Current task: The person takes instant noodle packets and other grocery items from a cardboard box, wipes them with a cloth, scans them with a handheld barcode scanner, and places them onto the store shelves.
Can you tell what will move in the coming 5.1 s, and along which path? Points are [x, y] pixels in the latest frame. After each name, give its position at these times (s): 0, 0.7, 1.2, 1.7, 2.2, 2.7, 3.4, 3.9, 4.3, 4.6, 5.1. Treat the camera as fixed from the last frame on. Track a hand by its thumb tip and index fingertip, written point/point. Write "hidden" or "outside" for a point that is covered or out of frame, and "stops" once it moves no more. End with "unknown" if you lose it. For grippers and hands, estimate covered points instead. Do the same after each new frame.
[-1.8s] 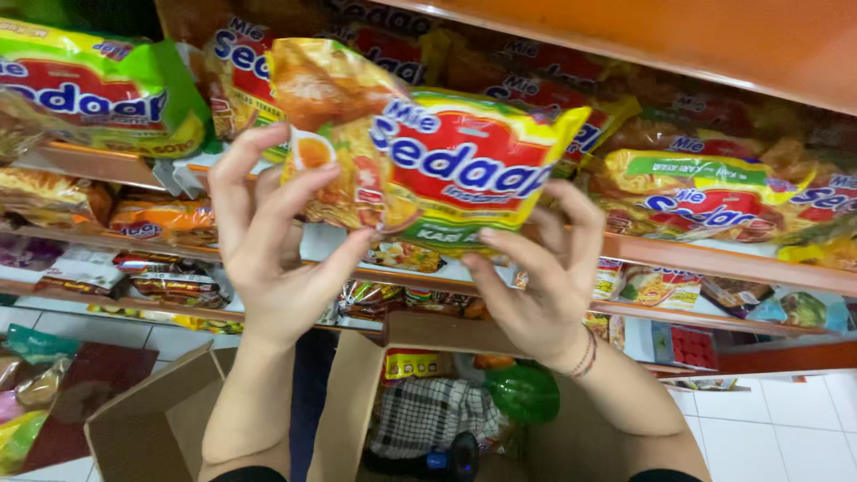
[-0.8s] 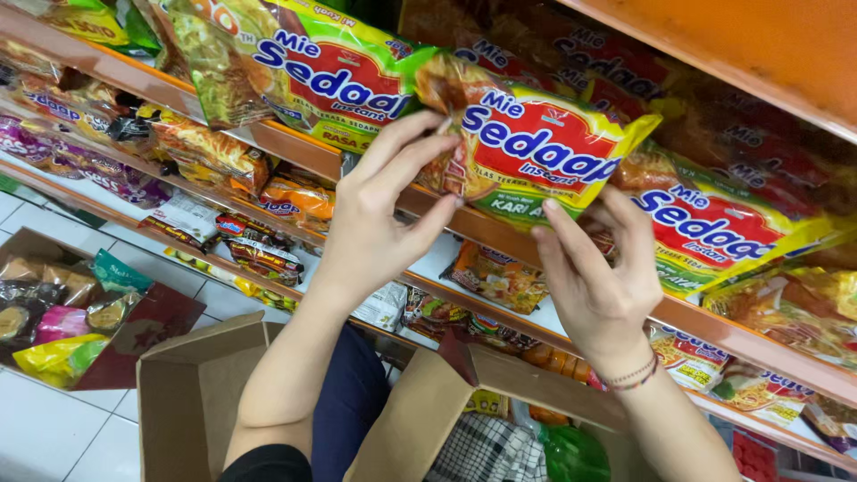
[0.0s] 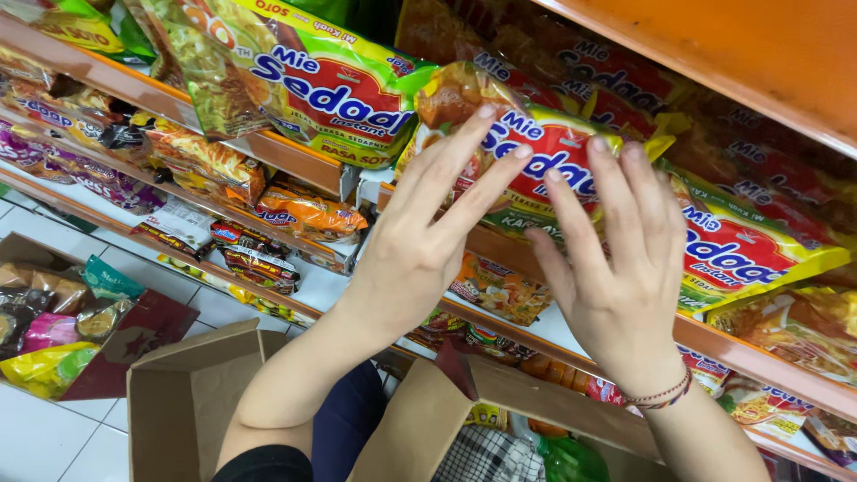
yellow-green Mie Sedaap Kari Ayam noodle packet: [529, 158] [534, 165] [544, 198] hidden hidden hidden hidden hidden hidden hidden hidden
red-white Mie Sedaap Kari Spesial noodle packet: [487, 418] [487, 418] [487, 418] [487, 418] [473, 376] outside outside outside outside outside outside
olive green cloth: hidden hidden hidden hidden hidden hidden hidden hidden [497, 458] [487, 453] outside
black-and-white checkered cloth: [489, 458] [489, 458] [489, 458] [489, 458] [489, 458] [489, 458] outside outside outside outside outside
left hand: [457, 210]/[517, 154] [473, 210]/[507, 163] [503, 283]/[538, 237] [511, 471]/[534, 444] [449, 404]/[444, 394] outside/[505, 468] outside outside/[571, 470] outside/[486, 477] [473, 469]/[457, 464] [485, 461]/[486, 446]
right hand: [540, 230]/[556, 172] [544, 232]/[564, 182] [588, 288]/[585, 247] outside/[672, 477] outside outside outside outside outside outside outside

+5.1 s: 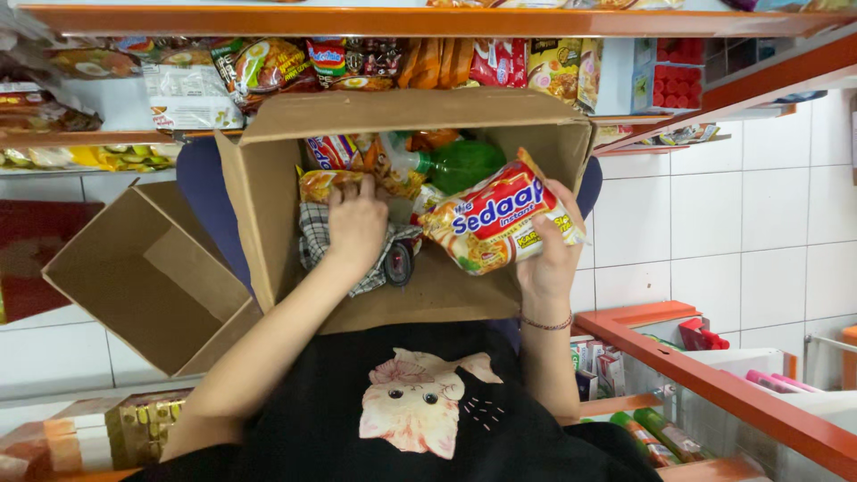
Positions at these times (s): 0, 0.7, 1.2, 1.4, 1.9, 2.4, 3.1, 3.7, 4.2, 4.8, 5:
red-white Mie Sedaap Kari Spesial noodle packet: [498, 214] [483, 175] [474, 177] [434, 133] [485, 148] [522, 166] [497, 185] [480, 190] [482, 226] [530, 183] [561, 187]
olive green cloth: [391, 228] [360, 263] [310, 176] [357, 225] [444, 240] [448, 255] [467, 256] [511, 208] [545, 189] [439, 243] [385, 195]
left hand: [376, 211]/[372, 198] [442, 272]/[457, 232] [421, 202]/[406, 122] [468, 228]/[481, 167] [463, 246]/[508, 203] [446, 261]/[488, 253] [441, 271]/[438, 228] [427, 225]/[379, 179] [486, 244]/[495, 186] [417, 259]/[443, 240] [375, 217]/[389, 177]
right hand: [539, 217]/[548, 182] [500, 182]/[498, 179] [508, 180]/[467, 144] [505, 183]/[468, 144] [558, 181]/[501, 152] [646, 179]/[603, 121] [580, 226]/[534, 136] [543, 206]/[509, 152] [518, 211]/[470, 186] [636, 187]/[601, 139] [656, 210]/[631, 159]

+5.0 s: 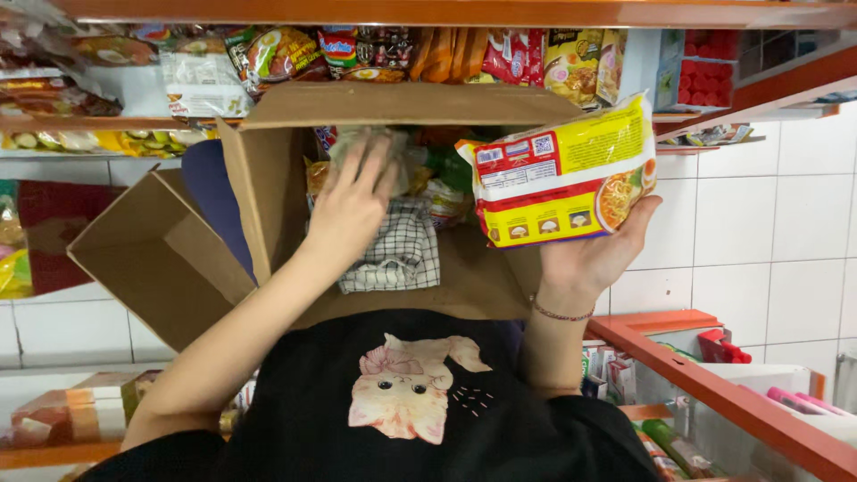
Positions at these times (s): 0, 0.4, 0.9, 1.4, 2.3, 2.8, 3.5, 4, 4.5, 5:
red-white Mie Sedaap Kari Spesial noodle packet: [562, 174] [537, 197] [546, 203] [506, 204] [491, 200] [513, 186] [500, 204] [495, 194] [494, 194] [557, 232]
olive green cloth: [372, 158] [345, 160] [345, 160] [345, 160] [345, 160] [345, 160] [345, 160] [345, 160] [345, 160] hidden
black-and-white checkered cloth: [391, 252] [366, 241] [353, 200] [372, 192] [436, 217] [362, 206] [446, 277] [472, 265] [487, 267] [354, 174]
left hand: [376, 197]/[391, 158] [391, 291]/[405, 212] [331, 204]/[345, 183] [316, 152]/[307, 135] [430, 248]/[442, 211] [382, 232]/[373, 196] [440, 298]/[459, 287] [446, 322]/[492, 274] [464, 305]/[491, 278] [374, 209]/[371, 189]
right hand: [657, 198]/[633, 145] [639, 221]/[598, 168] [578, 217]/[589, 184] [490, 201]/[471, 178] [530, 184]/[486, 166] [621, 201]/[579, 149] [550, 259]/[488, 181] [518, 233]/[469, 181] [533, 217]/[485, 186] [640, 234]/[555, 177]

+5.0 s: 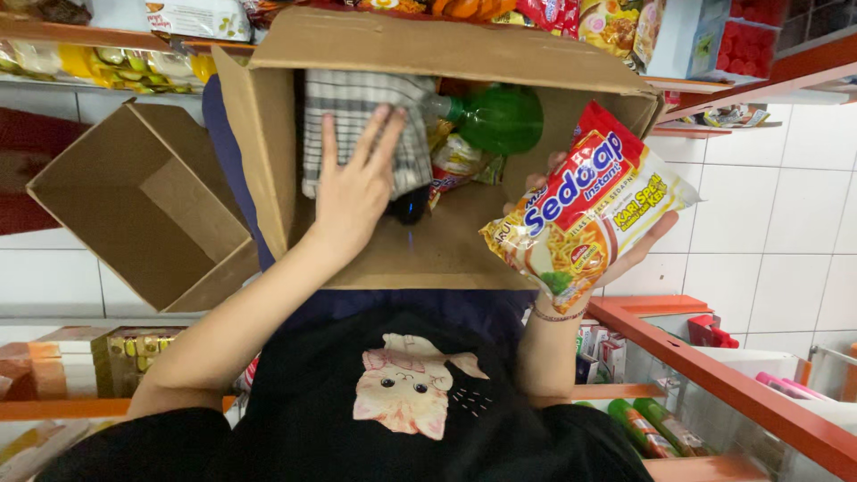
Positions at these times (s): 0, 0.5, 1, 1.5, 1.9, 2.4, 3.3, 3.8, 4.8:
red-white Mie Sedaap Kari Spesial noodle packet: [587, 208] [535, 222] [551, 240] [491, 205] [484, 224] [495, 184] [510, 183] [536, 169] [536, 172]
black handheld barcode scanner: [406, 205] [398, 203] [407, 214] [398, 200] [428, 188] [392, 164] [399, 193] [452, 281] [399, 179]
left hand: [383, 172]/[381, 149] [379, 201]/[376, 194] [405, 208]/[406, 208] [409, 256]/[410, 207] [432, 237]/[436, 192] [409, 213]/[403, 174] [425, 235]/[407, 169] [448, 300]/[452, 260] [408, 219]/[392, 168]
right hand: [677, 216]/[592, 147] [580, 218]/[530, 178] [571, 227]/[508, 194] [491, 232]/[523, 171] [524, 229]/[519, 175] [506, 265]/[531, 184] [537, 220]/[535, 191] [550, 205]/[563, 179] [541, 206]/[562, 183]

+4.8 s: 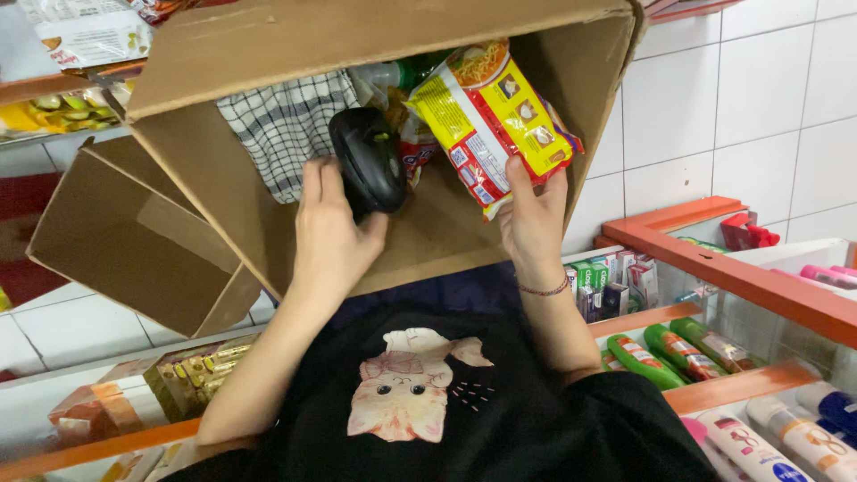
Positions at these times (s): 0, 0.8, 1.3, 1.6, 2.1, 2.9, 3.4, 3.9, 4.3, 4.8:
red-white Mie Sedaap Kari Spesial noodle packet: [495, 127] [427, 149] outside outside outside outside outside outside stops
red-white Mie Sedaap Kari Spesial noodle packet: [418, 147] [418, 147] [418, 147] [418, 147] [418, 147] [418, 147] [418, 147] [418, 147] [418, 147] [417, 127]
black handheld barcode scanner: [367, 161] [404, 200] stops
left hand: [375, 211]/[340, 163] [417, 218]/[372, 118] [287, 54]/outside outside outside outside outside [245, 62]/outside [387, 152]/[382, 130] [396, 146]/[390, 142]
right hand: [516, 160]/[535, 125] [465, 269]/[476, 171] [450, 26]/outside outside outside outside outside outside [514, 109]/[513, 65] [455, 171]/[439, 123]

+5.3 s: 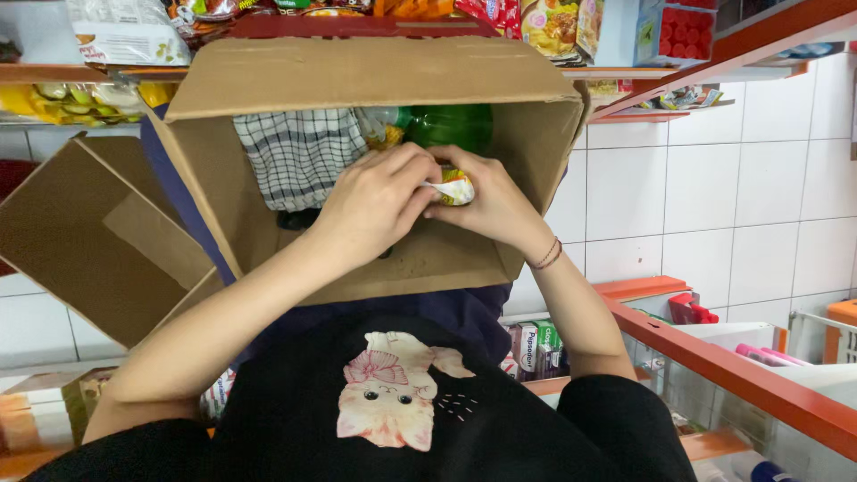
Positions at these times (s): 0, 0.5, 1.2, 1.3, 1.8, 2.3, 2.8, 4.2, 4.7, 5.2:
red-white Mie Sedaap Kari Spesial noodle packet: [449, 187] [453, 192] [537, 121] [532, 120] [525, 50] outside outside outside outside outside
left hand: [431, 193]/[426, 179] [442, 162]/[440, 158] [477, 205]/[461, 124] [463, 190]/[451, 118] [388, 110]/[354, 12] outside outside outside outside outside
right hand: [425, 214]/[427, 156] [431, 225]/[440, 184] [548, 175]/[521, 122] [548, 181]/[531, 122] [530, 125]/[560, 72] outside outside outside outside outside

